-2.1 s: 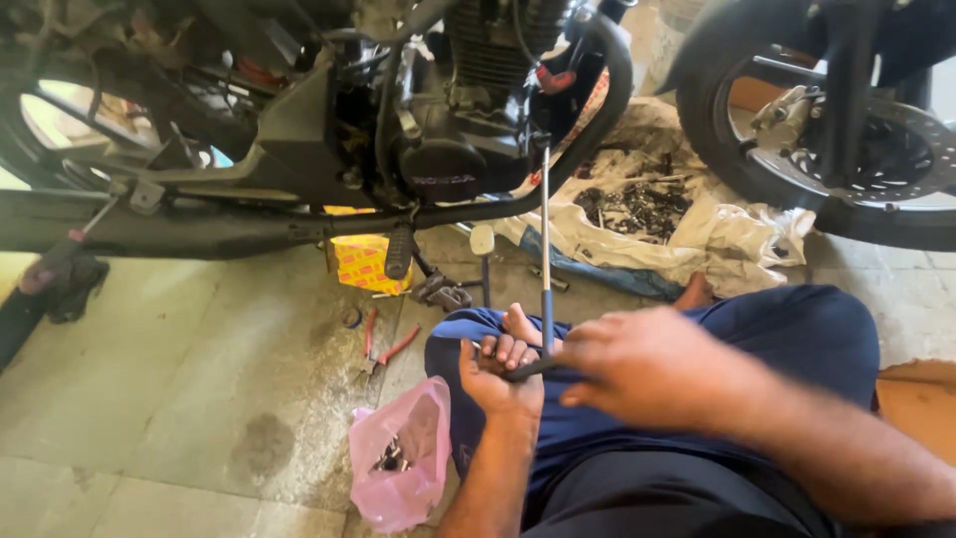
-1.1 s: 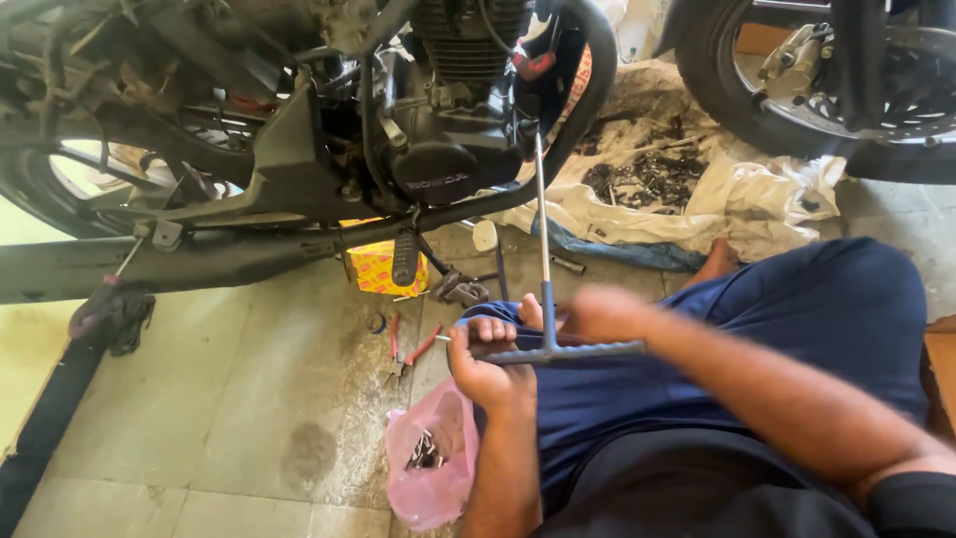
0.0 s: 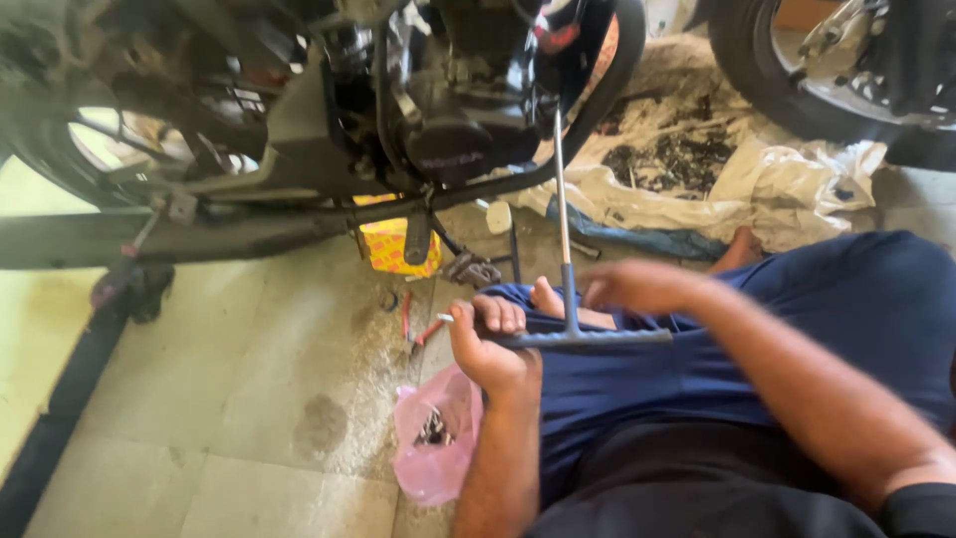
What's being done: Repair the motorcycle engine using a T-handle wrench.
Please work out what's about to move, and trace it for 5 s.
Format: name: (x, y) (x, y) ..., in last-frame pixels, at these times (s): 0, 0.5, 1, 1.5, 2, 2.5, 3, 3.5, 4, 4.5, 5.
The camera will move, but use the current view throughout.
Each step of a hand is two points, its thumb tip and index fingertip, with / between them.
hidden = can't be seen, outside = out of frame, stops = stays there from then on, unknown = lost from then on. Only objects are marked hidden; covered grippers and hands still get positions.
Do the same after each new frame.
T-handle wrench with blue grip: (565, 239) (565, 247) (567, 252) (553, 250) (547, 238) (571, 239) (562, 246) (565, 245) (579, 234) (569, 238) (577, 262)
silver bolt: (445, 317) (686, 298) (456, 329) (431, 303) (499, 378) (451, 308) (564, 293) (611, 281) (584, 276) (542, 229) (550, 226)
left hand: (455, 306)/(477, 320) (714, 342)/(662, 302) (472, 322)/(480, 323) (444, 298)/(468, 314) (501, 317)/(487, 325) (458, 296)/(484, 314) (612, 297)/(567, 316) (655, 287)/(600, 306) (635, 287)/(600, 275) (573, 247)/(558, 247) (576, 244)/(568, 238)
right hand: (580, 315)/(577, 314) (524, 355)/(514, 321) (543, 346)/(531, 311) (560, 374)/(567, 345) (557, 308)/(533, 356) (596, 348)/(584, 336) (536, 364)/(529, 345) (531, 364)/(525, 336) (543, 349)/(551, 295) (546, 353)/(555, 283) (579, 389)/(597, 292)

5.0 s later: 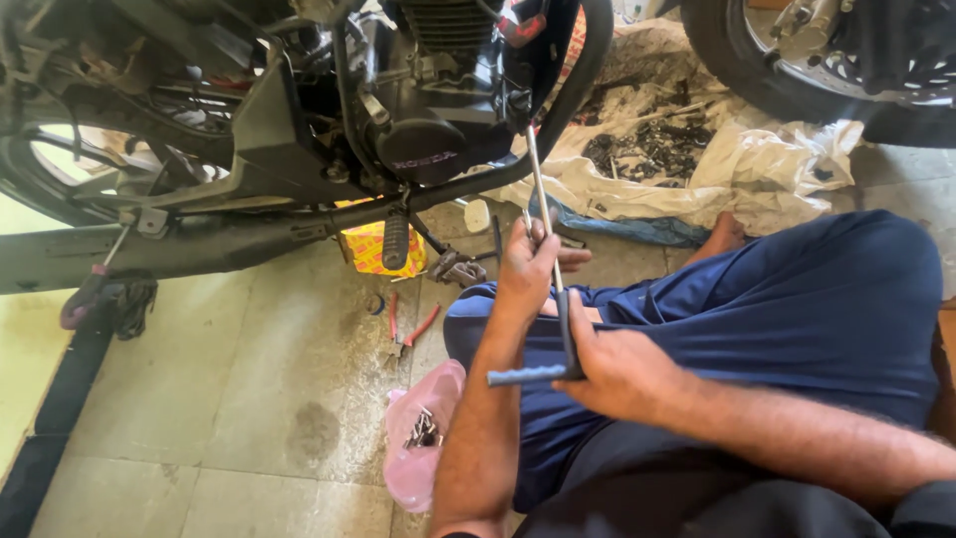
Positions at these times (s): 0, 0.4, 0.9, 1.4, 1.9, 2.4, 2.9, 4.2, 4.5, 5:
T-handle wrench with blue grip: (554, 257) (551, 240) (551, 235) (540, 236) (541, 227) (544, 221) (546, 226) (549, 224) (548, 221) (561, 245)
silver bolt: (526, 220) (522, 202) (521, 200) (505, 205) (491, 210) (472, 254) (496, 252) (543, 244) (564, 240) (552, 306)
left hand: (553, 237)/(545, 232) (548, 213)/(540, 213) (547, 211)/(537, 212) (535, 216)/(523, 216) (499, 217)/(514, 210) (417, 275)/(494, 276) (456, 272)/(519, 273) (561, 272)/(570, 258) (591, 276)/(580, 261) (605, 358)/(563, 310)
right hand: (560, 388)/(576, 288) (566, 350)/(576, 265) (572, 346)/(577, 264) (537, 363)/(557, 271) (525, 350)/(554, 254) (547, 338)/(554, 260) (544, 345)/(545, 276) (531, 337)/(540, 276) (535, 339)/(530, 307) (543, 388)/(544, 310)

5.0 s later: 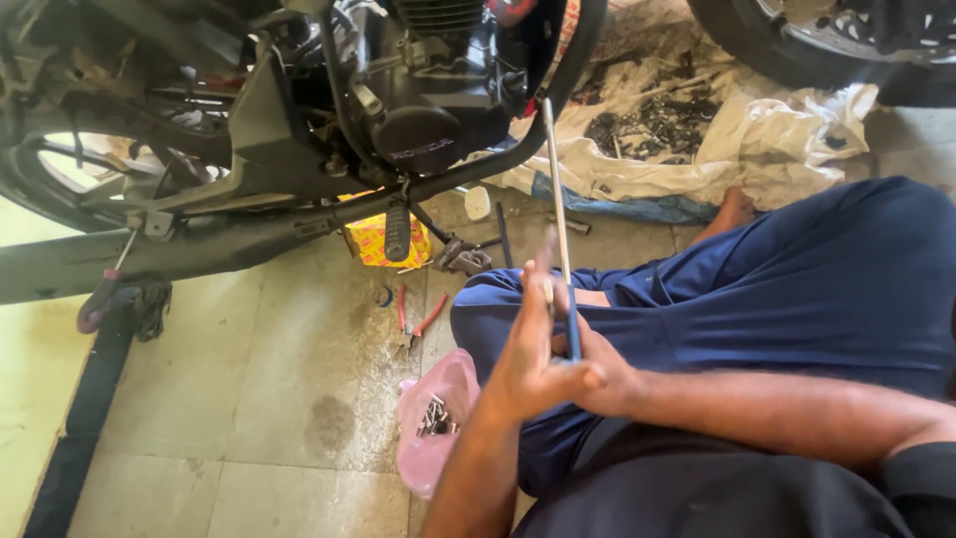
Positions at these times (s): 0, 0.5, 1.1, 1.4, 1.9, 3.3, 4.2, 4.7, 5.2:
T-handle wrench with blue grip: (562, 232) (528, 206) (522, 189) (522, 192) (522, 192) (504, 193) (507, 190) (513, 187) (518, 188)
silver bolt: (548, 291) (504, 283) (512, 256) (574, 250) (601, 233) (420, 310) (384, 351) (384, 295) (396, 279)
left hand: (601, 343)/(560, 296) (555, 317)/(528, 303) (553, 279)/(531, 274) (578, 281)/(555, 241) (630, 285)/(588, 244) (454, 316)/(439, 296) (402, 334)/(402, 337) (410, 285)/(409, 290) (408, 274)/(424, 268)
right hand: (549, 376)/(549, 299) (523, 339)/(517, 282) (516, 310)/(510, 268) (520, 314)/(513, 285) (508, 286)/(464, 268) (515, 274)/(482, 260) (518, 240)/(475, 235) (527, 242)/(499, 233) (522, 228)/(488, 235)

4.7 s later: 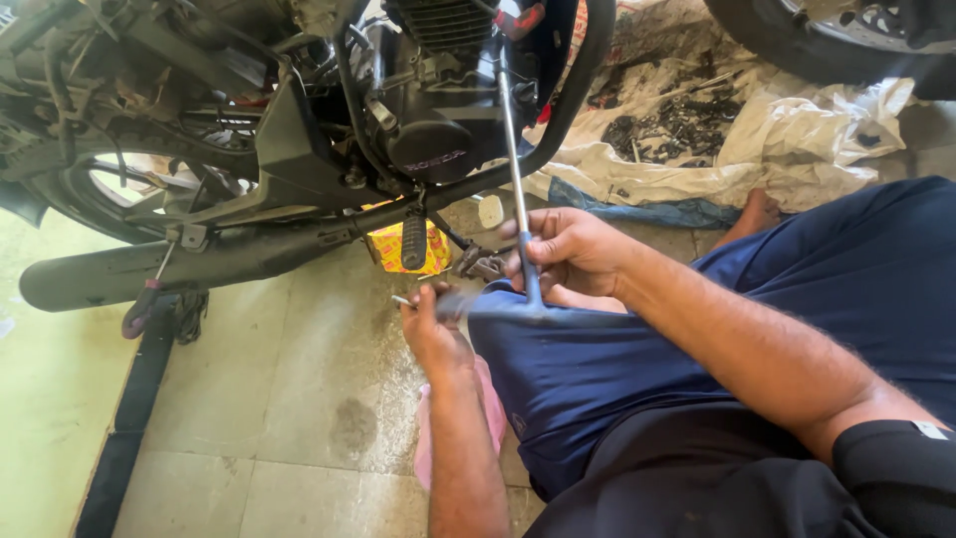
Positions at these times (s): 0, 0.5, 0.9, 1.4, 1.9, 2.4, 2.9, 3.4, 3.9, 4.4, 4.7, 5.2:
T-handle wrench with blue grip: (518, 191) (520, 194) (518, 192) (520, 198) (515, 206) (509, 206) (518, 203) (507, 205) (514, 200) (500, 216) (534, 261) (546, 263)
silver bolt: (400, 300) (410, 286) (410, 214) (478, 87) (489, 69) (484, 71) (479, 73) (474, 75) (477, 68) (460, 67) (501, 49) (493, 37)
left hand: (424, 290)/(424, 295) (421, 280)/(437, 274) (434, 213)/(436, 222) (513, 124)/(479, 104) (518, 121)/(488, 87) (513, 124)/(486, 89) (513, 119)/(485, 91) (505, 113)/(482, 93) (511, 114)/(482, 87) (492, 98)/(472, 90) (520, 81)/(494, 66) (501, 71)/(481, 55)
right hand: (530, 247)/(505, 238) (524, 234)/(493, 240) (526, 235)/(494, 233) (537, 246)/(514, 236) (529, 255)/(497, 245) (521, 260)/(491, 243) (523, 254)/(506, 243) (521, 255)/(488, 237) (523, 243)/(500, 235) (508, 283)/(497, 264) (538, 336)/(529, 312) (546, 345)/(536, 320)

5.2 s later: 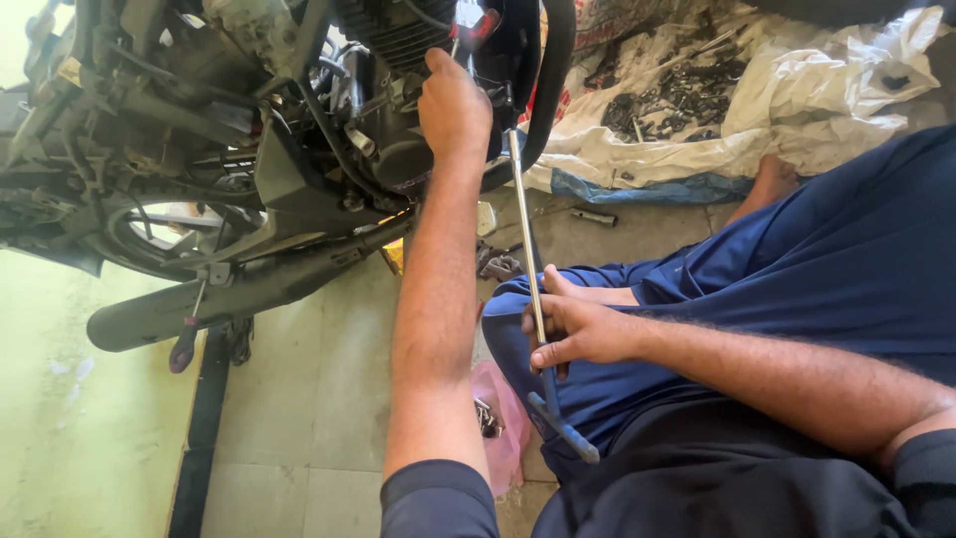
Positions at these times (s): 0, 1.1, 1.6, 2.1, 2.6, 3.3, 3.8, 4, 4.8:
T-handle wrench with blue grip: (532, 276) (533, 264) (534, 264) (533, 266) (508, 246) (502, 222) (505, 218) (497, 217) (502, 224)
silver bolt: (454, 48) (460, 49) (459, 50) (450, 50) (432, 59) (437, 63) (433, 66) (434, 65) (442, 59)
left hand: (468, 81)/(445, 67) (467, 75)/(446, 66) (471, 76)/(446, 68) (471, 85)/(440, 67) (457, 82)/(437, 78) (463, 93)/(442, 81) (458, 97)/(440, 86) (457, 97)/(440, 85) (479, 92)/(445, 77)
right hand: (536, 362)/(527, 334) (537, 355)/(527, 328) (538, 355)/(527, 327) (537, 355)/(525, 328) (525, 305)/(487, 278) (517, 285)/(479, 259) (525, 263)/(480, 249) (510, 274)/(478, 257) (512, 276)/(486, 255)

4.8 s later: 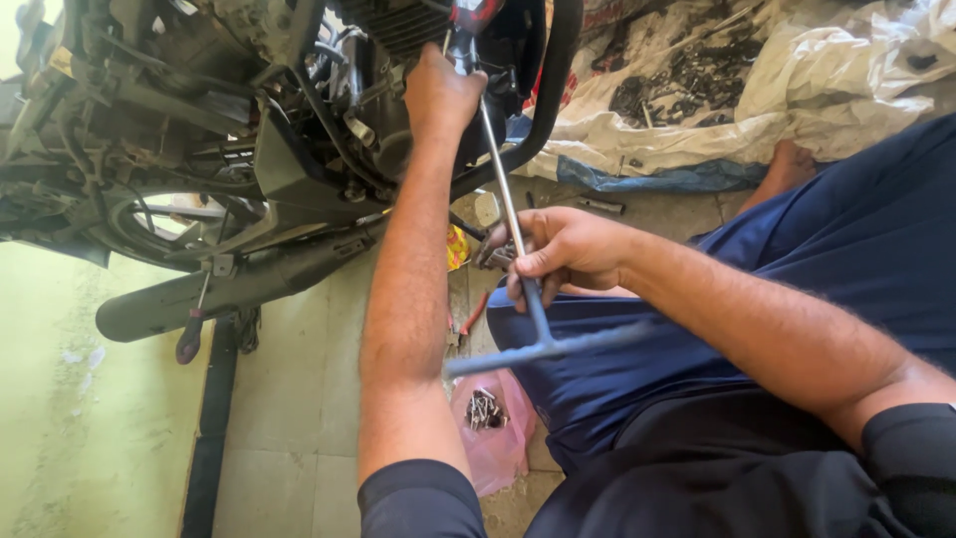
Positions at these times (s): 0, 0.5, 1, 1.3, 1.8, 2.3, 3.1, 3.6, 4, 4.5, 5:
T-handle wrench with blue grip: (509, 212) (514, 237) (603, 280) (649, 274) (637, 266) (617, 268) (612, 265) (557, 255) (512, 222) (508, 207) (503, 208)
silver bolt: (445, 42) (411, 53) (427, 187) (553, 223) (554, 192) (474, 78) hidden hidden hidden hidden hidden
silver bolt: hidden hidden (472, 192) (567, 238) hidden hidden hidden hidden hidden hidden hidden
left hand: (484, 75)/(449, 61) (456, 80)/(436, 72) (474, 198)/(451, 200) (565, 239)/(553, 235) (549, 196)/(554, 203) (475, 91)/(463, 85) (495, 79)/(477, 87) (488, 71)/(466, 80) (467, 99)/(464, 90) (485, 162)/(508, 147) (506, 166)/(506, 160)
right hand: (518, 265)/(492, 245) (525, 326)/(510, 289) (611, 343)/(591, 313) (644, 326)/(625, 297) (647, 331)/(611, 278) (630, 338)/(589, 283) (625, 337)/(582, 282) (581, 326)/(537, 276) (526, 284)/(492, 245) (511, 257)/(490, 232) (512, 291)/(487, 269)

